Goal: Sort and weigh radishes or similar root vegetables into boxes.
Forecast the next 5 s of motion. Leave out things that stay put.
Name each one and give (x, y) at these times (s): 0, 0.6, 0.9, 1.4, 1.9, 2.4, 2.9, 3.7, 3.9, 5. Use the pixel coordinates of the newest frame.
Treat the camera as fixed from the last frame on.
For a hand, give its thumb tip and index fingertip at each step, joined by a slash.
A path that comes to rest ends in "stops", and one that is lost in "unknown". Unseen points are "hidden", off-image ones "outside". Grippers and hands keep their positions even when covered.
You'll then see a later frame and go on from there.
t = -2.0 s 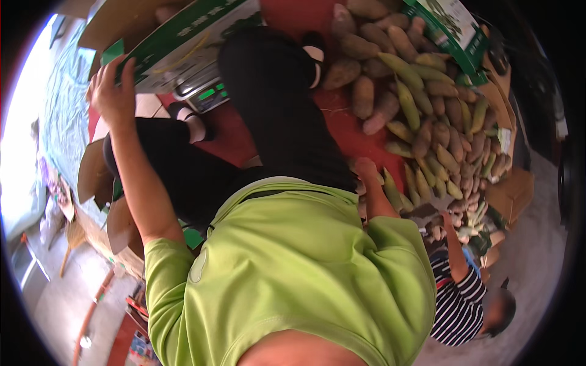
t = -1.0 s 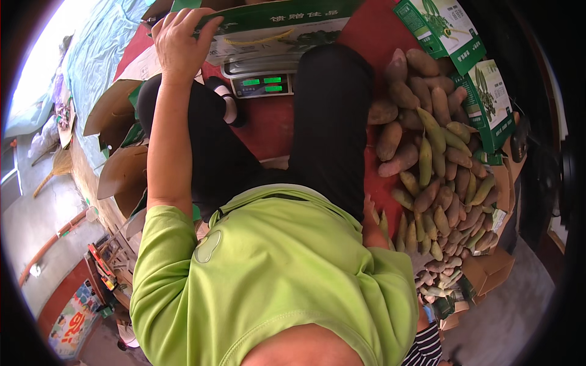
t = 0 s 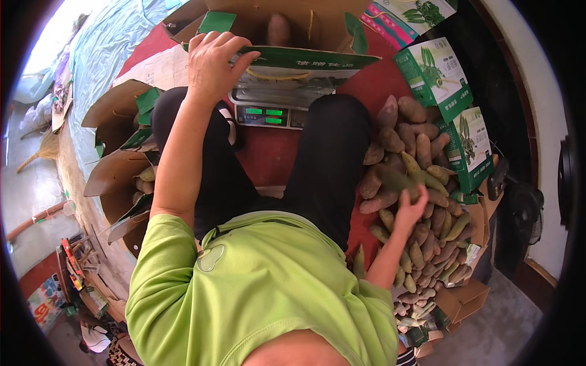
green and white cardboard gift box: (279, 53) (277, 55) (272, 57) (284, 62) (289, 59) (278, 61) (288, 59) (289, 62) (288, 56) (301, 61)
long green radish: (399, 181) (292, 37) hidden hidden hidden hidden hidden hidden hidden hidden
left hand: (253, 53)/(246, 45) (254, 54)/(247, 44) (255, 53)/(248, 45) (256, 48)/(253, 38) (249, 45)/(244, 35) (246, 45)/(243, 34) (256, 44)/(252, 32) (225, 45)/(225, 32) (219, 43)/(221, 30) (242, 44)/(237, 30)
right hand: (406, 191)/(420, 185) (398, 42)/(410, 29) (380, 156)/(382, 151) (344, 224)/(344, 222) (339, 213)/(339, 212) (336, 211)/(336, 210) (339, 208)/(339, 212) (332, 209)/(335, 204) (332, 208)/(333, 206) (395, 197)/(411, 190)

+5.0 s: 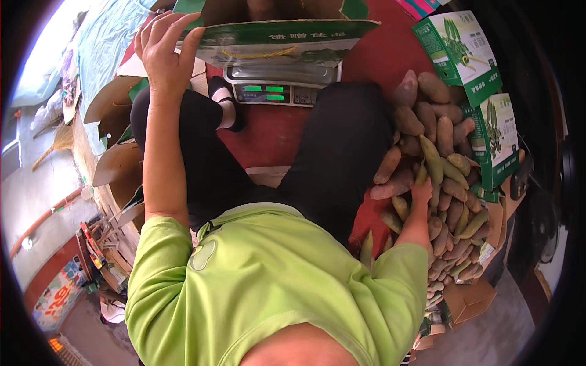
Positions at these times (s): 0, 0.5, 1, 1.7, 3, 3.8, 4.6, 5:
green and white cardboard gift box: (279, 35) (275, 29) (257, 24) (266, 22) (272, 27) (260, 26) (238, 33) (228, 25)
tapered green radish: (421, 177) (421, 173) (412, 179) outside hidden (292, 17) stops
long brown radish: hidden hidden hidden hidden (393, 204) (395, 207) (439, 39) outside
left hand: (203, 28)/(196, 15) (206, 29)/(199, 17) (198, 27)/(191, 15) (186, 27)/(184, 18) (180, 23)/(179, 12) (174, 23)/(168, 15) (163, 28)/(159, 19) (168, 28)/(163, 18)

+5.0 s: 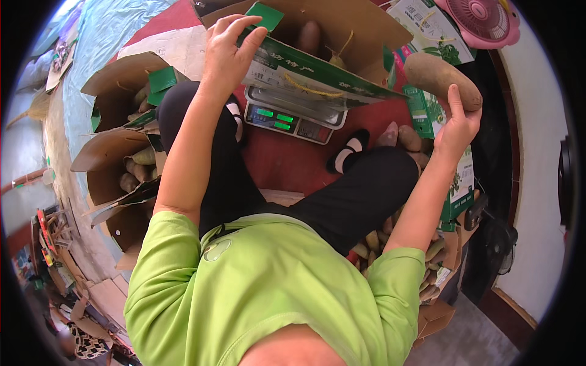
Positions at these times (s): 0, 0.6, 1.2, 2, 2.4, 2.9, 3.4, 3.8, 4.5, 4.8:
green and white cardboard gift box: (316, 59) (314, 47) (316, 49) (327, 45) (329, 43) (327, 47) (329, 50) (323, 51) (334, 54) (333, 57)
left hand: (264, 32)/(258, 18) (273, 36)/(266, 22) (240, 33)/(234, 17) (205, 35)/(216, 34) (246, 19)/(251, 26) (245, 28)/(253, 31) (242, 28)/(253, 33) (234, 36)/(248, 38) (202, 170)/(198, 161) (209, 203)/(206, 192)
right hand: (452, 83)/(462, 81) (415, 62)/(421, 58) (403, 81)/(399, 79) (392, 81)/(387, 76) (390, 79)/(389, 76) (398, 77)/(390, 76) (398, 79)/(392, 76) (396, 76)/(390, 76) (401, 80)/(394, 79) (401, 80)/(395, 78)

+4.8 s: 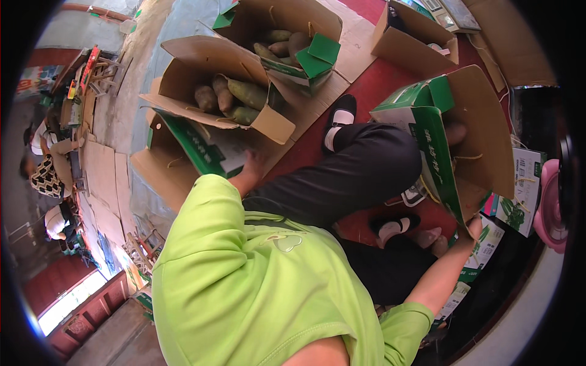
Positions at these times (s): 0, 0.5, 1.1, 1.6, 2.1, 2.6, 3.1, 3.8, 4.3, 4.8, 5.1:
green and white cardboard gift box: (446, 146) (445, 146) (444, 145) (442, 148) (439, 141) (440, 141) (437, 134) (442, 137) (448, 136) (440, 113) (388, 64)
open green cardboard box of radishes: (188, 156) (175, 162) (168, 166) stops
open green cardboard box of radishes: (220, 90) (220, 90) (217, 86) (208, 104) (207, 115) (220, 114) stops
open green cardboard box of radishes: (282, 44) (282, 44) (282, 44) (282, 44) (282, 44) (284, 38) (258, 54) (262, 64) (268, 60) stops
left hand: (259, 168)/(264, 157) (276, 155)/(277, 152) (290, 107)/(292, 97) (269, 114)/(264, 107) (286, 127)/(287, 121) (327, 84)/(323, 74) (275, 117)/(273, 115) (268, 157)/(265, 154) (422, 81)/(422, 86) (385, 40)/(391, 55) (318, 1)/(331, 14)
right hand: (474, 208)/(471, 202) (473, 209)/(471, 204) (474, 207)/(471, 201) (472, 207)/(469, 202) (470, 206)/(467, 201) (472, 206)/(468, 204) (471, 204)/(467, 201) (471, 204)/(467, 202) (469, 205)/(466, 201) (492, 187)/(492, 177) (464, 132)/(463, 120)

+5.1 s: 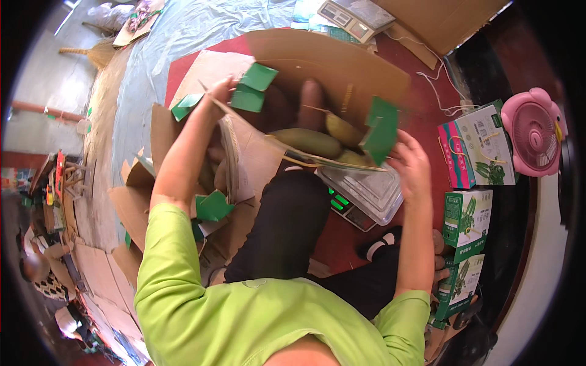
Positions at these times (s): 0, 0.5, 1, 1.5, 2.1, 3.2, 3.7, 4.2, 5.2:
green and white cardboard gift box: (311, 110) (233, 112) (222, 104) (230, 98) stops
plump brown radish: hidden (440, 245) (440, 245) (440, 245) (440, 245) (440, 245) (440, 245) (434, 237) (433, 229)
left hand: (231, 75)/(246, 83) (162, 85)/(175, 89) (154, 78)/(156, 73) (310, 97)/(321, 92) (360, 220)/(372, 208) (363, 212)/(374, 201) (366, 218)/(376, 206) (363, 217)/(371, 205) (365, 220)/(376, 208)
right hand: (399, 144)/(395, 132) (285, 133)/(287, 113) (297, 149)/(294, 142) (390, 180)/(385, 169) (420, 216)/(422, 204) (437, 219)/(441, 206) (442, 247)/(445, 244) (435, 245)/(439, 236) (423, 234)/(437, 229)

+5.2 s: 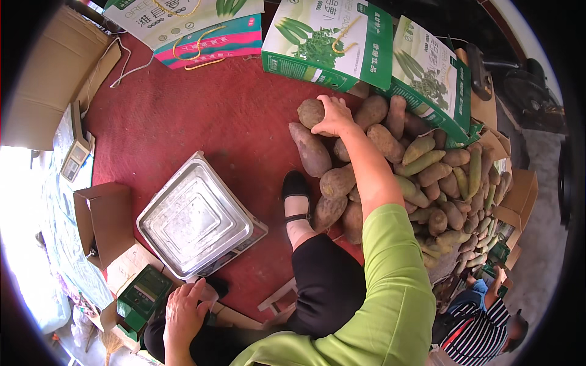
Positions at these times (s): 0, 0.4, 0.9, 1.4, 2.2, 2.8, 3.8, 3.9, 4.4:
plump brown radish: (314, 113) (325, 118) stops
green and white cardboard gift box: (328, 44) (330, 43) (327, 39) (333, 48) (308, 173) (96, 286) (147, 270) (146, 263) (153, 263)
left hand: (209, 305)/(202, 281) (209, 305)/(202, 282) (211, 304)/(205, 282) (212, 304)/(205, 282) (208, 312)/(196, 293) (198, 304)/(183, 283) (198, 315)/(184, 294) (197, 314)/(184, 293) (190, 304)/(181, 284)
right hand: (317, 130)/(322, 98) (342, 90)/(349, 91) (355, 64)/(360, 63) (381, 73)/(379, 69) (427, 160)/(427, 138) (159, 293)/(142, 277) (233, 243)/(221, 245) (228, 224)/(208, 226) (221, 218)/(209, 201)

